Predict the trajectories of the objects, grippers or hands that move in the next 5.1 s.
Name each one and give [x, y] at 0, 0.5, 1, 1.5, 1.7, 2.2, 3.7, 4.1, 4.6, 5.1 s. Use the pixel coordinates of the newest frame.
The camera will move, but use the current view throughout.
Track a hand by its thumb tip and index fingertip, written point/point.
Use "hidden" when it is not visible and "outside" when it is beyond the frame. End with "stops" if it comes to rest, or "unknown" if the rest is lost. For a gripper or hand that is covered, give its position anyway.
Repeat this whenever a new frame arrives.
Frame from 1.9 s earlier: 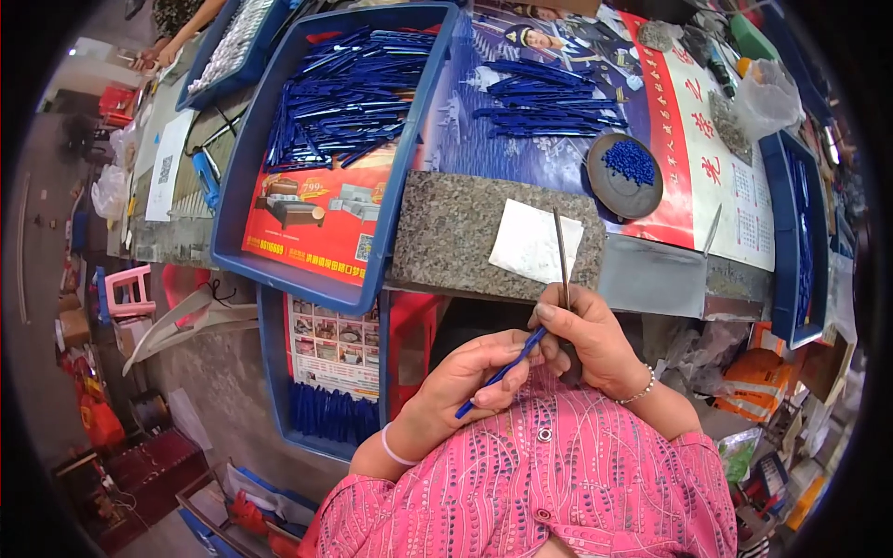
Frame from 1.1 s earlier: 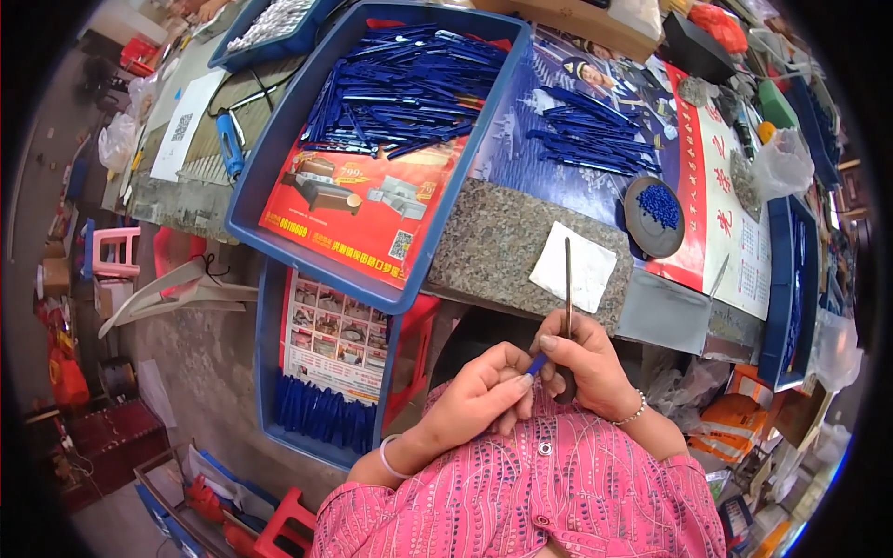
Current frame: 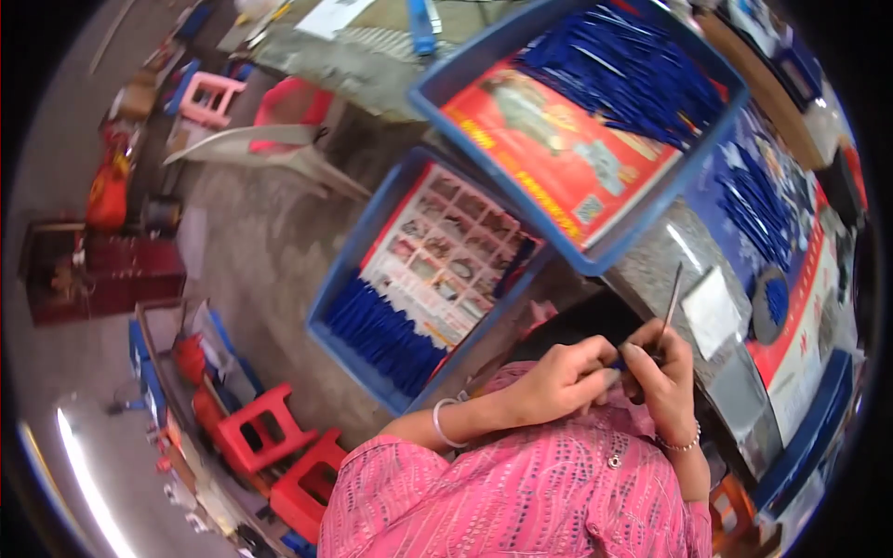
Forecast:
thin metal tool with dark handle: [664, 328] [636, 339] [618, 353] [631, 354] [626, 358] [593, 353] [613, 363] [659, 366] [734, 397] [728, 395]
blue plastic eyeglass temple arm: [614, 367] [333, 273] [338, 307] [364, 281] [374, 274] [368, 268] hidden hidden hidden hidden
left hand: [612, 374]/[614, 369] [340, 277]/[338, 275] [329, 316]/[325, 314] [346, 301]/[343, 293] [375, 279]/[371, 270] [369, 277]/[364, 269] [474, 342]/[482, 324] unknown
right hand: [630, 347]/[631, 354] [607, 352]/[606, 350] [598, 374]/[599, 370] [613, 376]/[614, 371] [612, 379]/[613, 374] [590, 384]/[589, 371] [600, 384]/[602, 377] [640, 384]/[641, 378] [715, 395]/[714, 396] [716, 391]/[712, 390]

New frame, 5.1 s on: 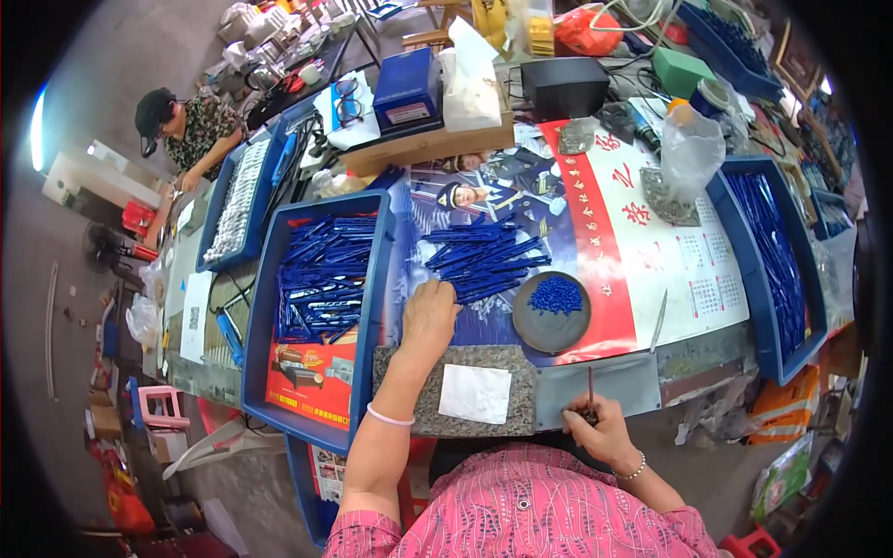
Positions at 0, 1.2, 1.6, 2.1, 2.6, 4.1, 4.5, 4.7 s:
thin metal tool with dark handle: [590, 402] [551, 381] [602, 330] [542, 307] [543, 314] [572, 358] [570, 362] [576, 365]
blue plastic eyeglass temple arm: hidden [515, 417] [462, 410] [456, 419] [469, 414] [505, 394] stops
left hand: [456, 306]/[449, 300] [495, 446]/[494, 428] [461, 438]/[470, 426] [457, 447]/[463, 432] [468, 444]/[474, 428] [497, 428]/[506, 412] [500, 428]/[508, 413] unknown
right hand: [568, 414]/[568, 414] [519, 408]/[521, 404] [583, 341]/[582, 340] [551, 319]/[553, 310] [554, 323]/[558, 314] [577, 388]/[565, 374] [575, 391]/[561, 379] [575, 392]/[567, 387]

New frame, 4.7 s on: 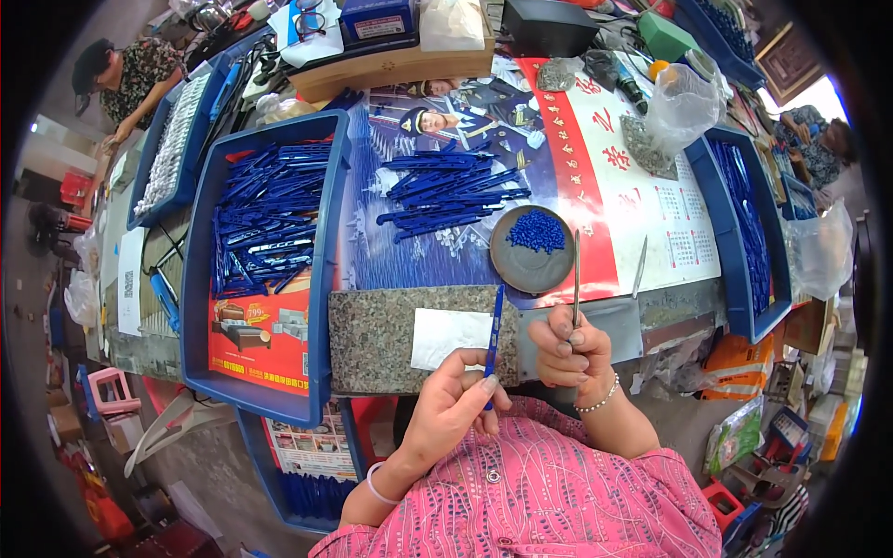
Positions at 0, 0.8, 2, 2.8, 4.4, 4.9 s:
thin metal tool with dark handle: [576, 307] [570, 309] [521, 369] [531, 361] [500, 349] [543, 334]
blue plastic eyeglass temple arm: [492, 342] [494, 341] [504, 331] [521, 339] [496, 349] [522, 354]
right hand: [577, 337]/[568, 332] [571, 332]/[560, 328] [507, 375]/[510, 362] [516, 385]/[520, 379] [496, 375]/[494, 360] [514, 361]/[514, 355]

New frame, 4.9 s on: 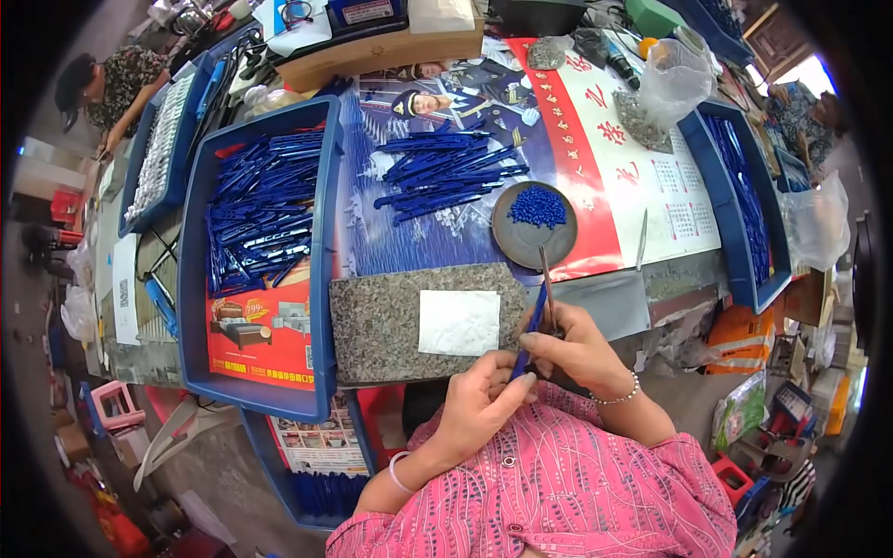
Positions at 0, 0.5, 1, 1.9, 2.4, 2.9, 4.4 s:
thin metal tool with dark handle: [553, 310] [536, 310] [503, 319] [500, 361] [498, 390] [522, 366] [510, 321]
blue plastic eyeglass temple arm: [532, 332] [522, 335] [435, 322] [472, 331] [477, 327] [477, 331] [489, 347]
folded white tissue: [459, 322] [459, 322] [459, 322] [454, 343] stops
left hand: [520, 376]/[525, 365] [511, 369]/[518, 370] [440, 369]/[457, 363] [479, 382]/[494, 388] [481, 378]/[493, 392] [484, 378]/[494, 393] [476, 377]/[491, 381]
right hand: [525, 339]/[524, 333] [514, 348]/[516, 344] [496, 332]/[499, 323] [505, 337]/[503, 345] [478, 398]/[470, 373] [482, 369]/[483, 358] [478, 348]/[477, 342]

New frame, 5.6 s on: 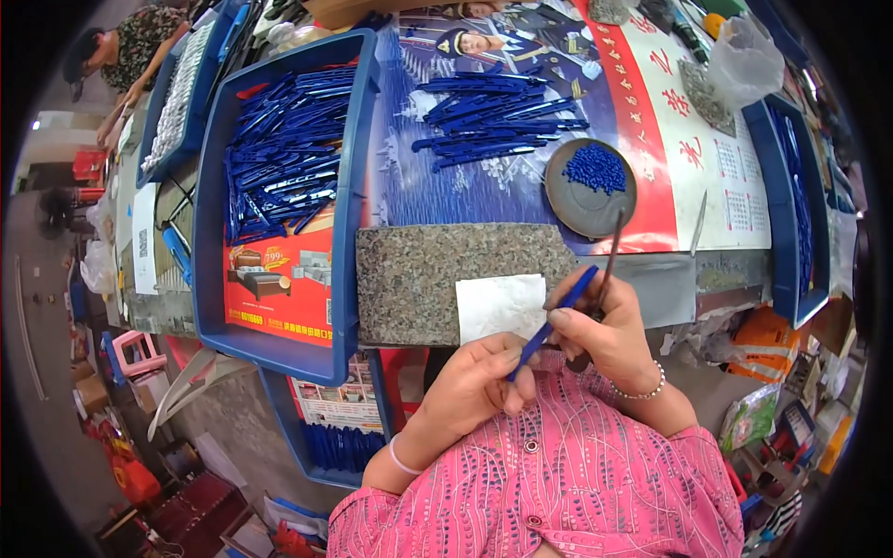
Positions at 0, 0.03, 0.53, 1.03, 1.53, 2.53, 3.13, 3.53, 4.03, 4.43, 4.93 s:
thin metal tool with dark handle: [603, 287] [602, 287] [596, 291] [596, 293] [622, 311] [494, 380] [490, 391] [474, 393] [576, 349] [550, 340] [535, 347]
blue plastic eyeglass temple arm: [550, 324] [550, 323] [546, 328] [546, 330] [572, 341] [353, 445] hidden hidden hidden hidden hidden
left hand: [514, 348]/[532, 352] [513, 348]/[532, 355] [515, 348]/[530, 363] [515, 353]/[534, 367] [540, 379]/[519, 367] [357, 452]/[352, 450] [384, 466]/[379, 467] [396, 429]/[387, 417] [491, 177]/[492, 164] [485, 169]/[484, 165] [476, 177]/[471, 165]
right hand: [556, 317]/[560, 302] [553, 314]/[557, 301] [545, 318]/[554, 310] [546, 319]/[555, 310] [580, 328]/[578, 317] [464, 397]/[466, 384] [474, 404]/[470, 398] [470, 411]/[470, 396] [558, 372]/[556, 359] [547, 369]/[543, 355] [537, 372]/[536, 352]

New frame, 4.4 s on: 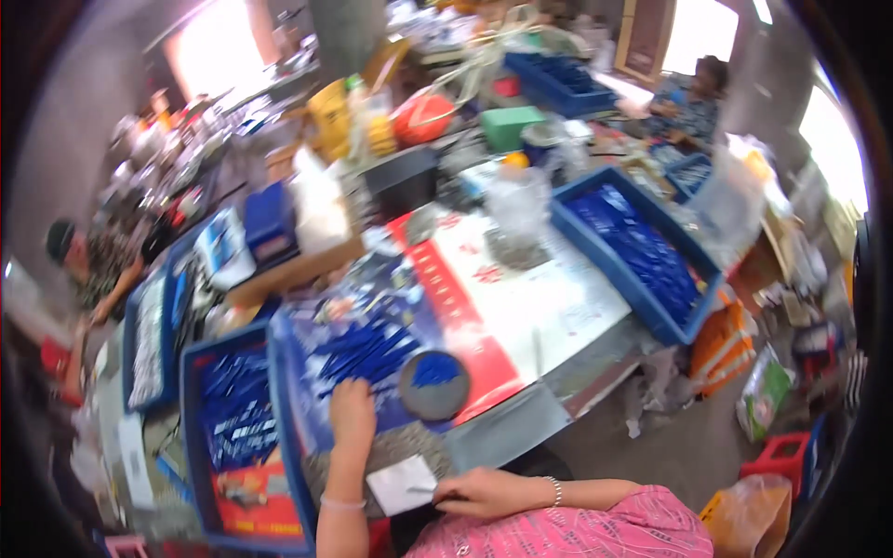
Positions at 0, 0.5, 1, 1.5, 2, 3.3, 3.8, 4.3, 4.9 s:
thin metal tool with dark handle: [440, 491] [431, 499] hidden hidden hidden [436, 371] [452, 382] [468, 391] [464, 394]
blue plastic eyeglass temple arm: hidden hidden hidden [390, 460] hidden [393, 487] [391, 495] [407, 482] [405, 482]
left hand: [367, 396]/[366, 394] [367, 402]/[360, 396] [347, 401]/[337, 395] [386, 477]/[385, 468] [422, 504]/[421, 494] [403, 504]/[407, 490] [400, 511]/[405, 495] [411, 501]/[419, 483] [413, 502]/[418, 491]
right hand: [444, 509]/[441, 501] [439, 513]/[436, 502] [441, 523]/[439, 514] [428, 502]/[420, 489] [428, 486]/[427, 481] [448, 380]/[454, 375] [446, 393]/[451, 389] [459, 419]/[460, 410] [472, 412]/[458, 397]

